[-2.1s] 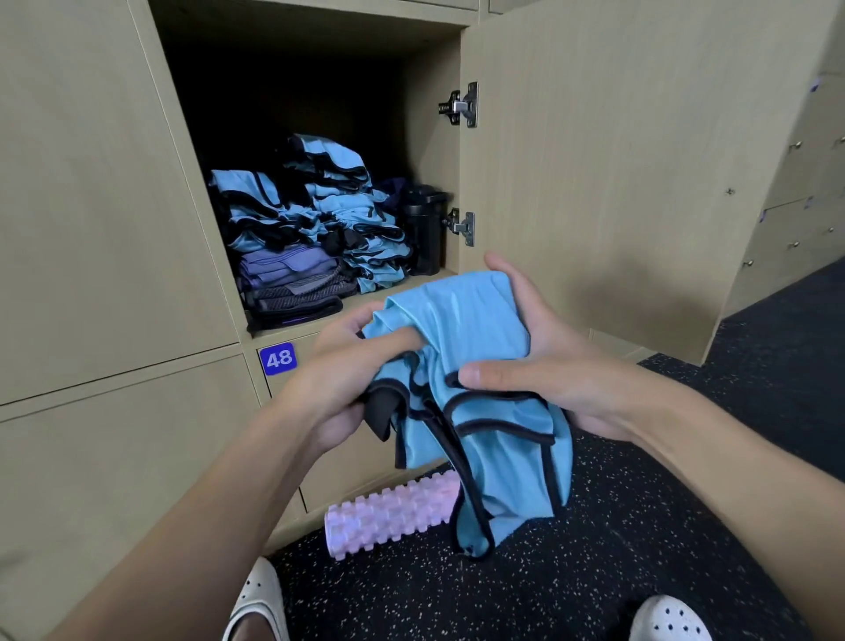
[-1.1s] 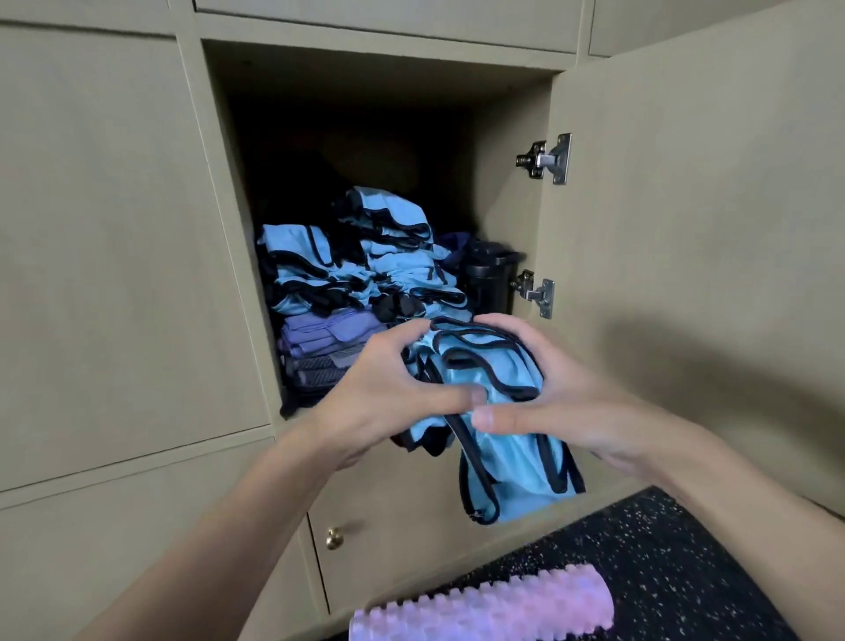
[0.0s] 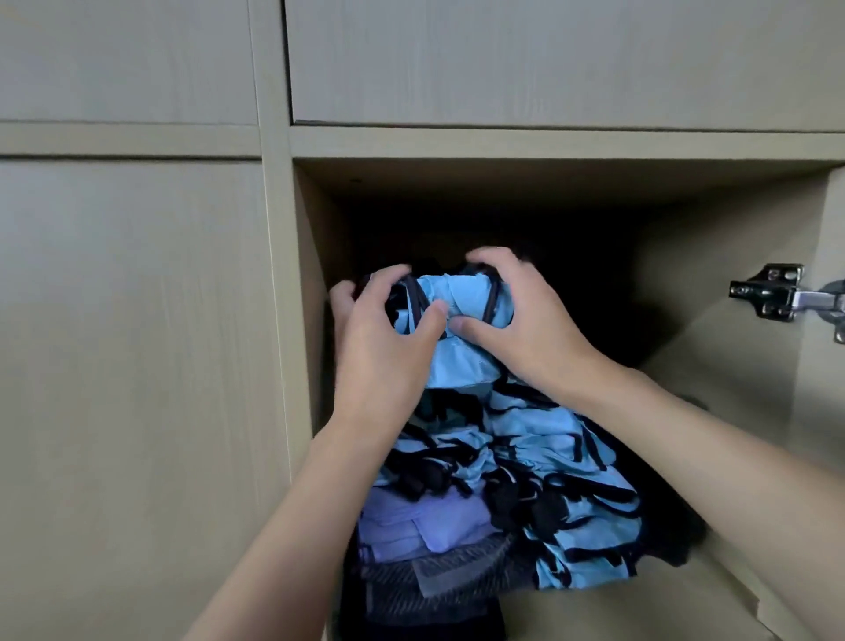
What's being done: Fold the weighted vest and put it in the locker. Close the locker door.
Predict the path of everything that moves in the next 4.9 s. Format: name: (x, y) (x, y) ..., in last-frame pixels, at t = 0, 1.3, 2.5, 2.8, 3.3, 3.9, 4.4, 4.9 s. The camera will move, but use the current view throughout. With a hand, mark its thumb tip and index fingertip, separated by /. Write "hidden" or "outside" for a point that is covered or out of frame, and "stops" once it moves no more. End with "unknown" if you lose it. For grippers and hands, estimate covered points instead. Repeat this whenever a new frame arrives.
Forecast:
light blue vest with black trim: (446, 330) (431, 368) (407, 378) (407, 378) (407, 378) (407, 378) (407, 378) hidden
left hand: (439, 298)/(409, 259) (434, 395)/(418, 364) (486, 406)/(467, 363) (827, 549)/(732, 448) unknown
right hand: (446, 316)/(462, 252) (477, 410)/(481, 353) (534, 451)/(539, 379) outside unknown

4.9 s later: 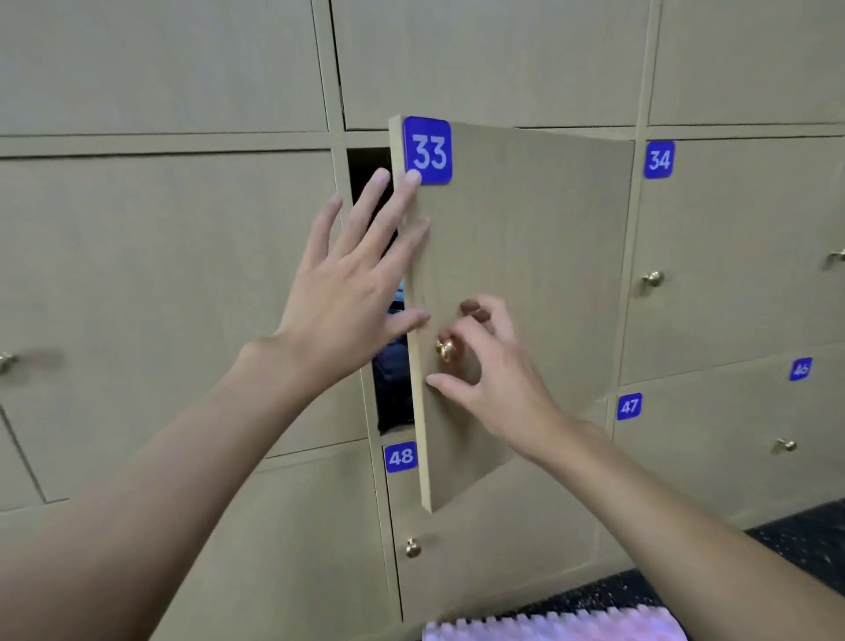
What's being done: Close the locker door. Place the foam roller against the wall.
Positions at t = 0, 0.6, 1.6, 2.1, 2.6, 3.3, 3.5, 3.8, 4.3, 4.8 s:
wooden locker door number 33: (522, 297) (485, 273) (422, 317) (422, 317) (422, 317) (422, 317) (422, 317) (422, 317) hidden hidden
pink and purple foam roller: (554, 628) (554, 628) (554, 628) outside outside (473, 545) (395, 531) (211, 582) outside outside
left hand: (419, 311)/(410, 221) (374, 290)/(375, 211) (449, 464)/(449, 426) outside/(492, 599) outside/(505, 608) outside/(361, 597) outside/(236, 628) outside outside outside
right hand: (427, 376)/(439, 330) (398, 359)/(413, 278) (471, 466)/(475, 410) outside/(535, 589) outside/(533, 601) (454, 538)/(527, 499) (344, 511)/(426, 491) (5, 587)/(144, 519) outside outside

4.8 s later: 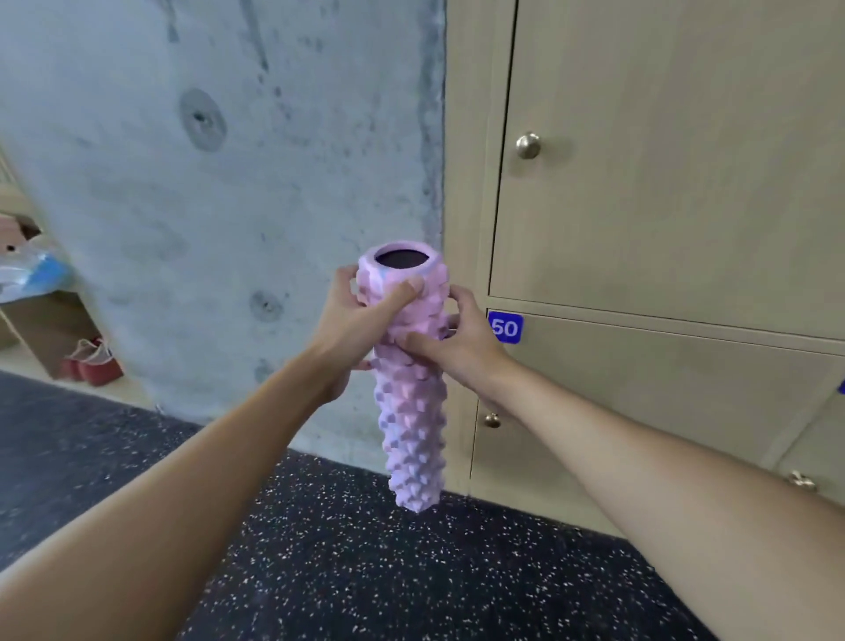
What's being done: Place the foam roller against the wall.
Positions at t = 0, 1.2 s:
pink and purple foam roller: (411, 383) (342, 406)
left hand: (423, 279)/(386, 274) (365, 345)/(341, 313)
right hand: (400, 340)/(432, 294) (350, 371)/(396, 333)

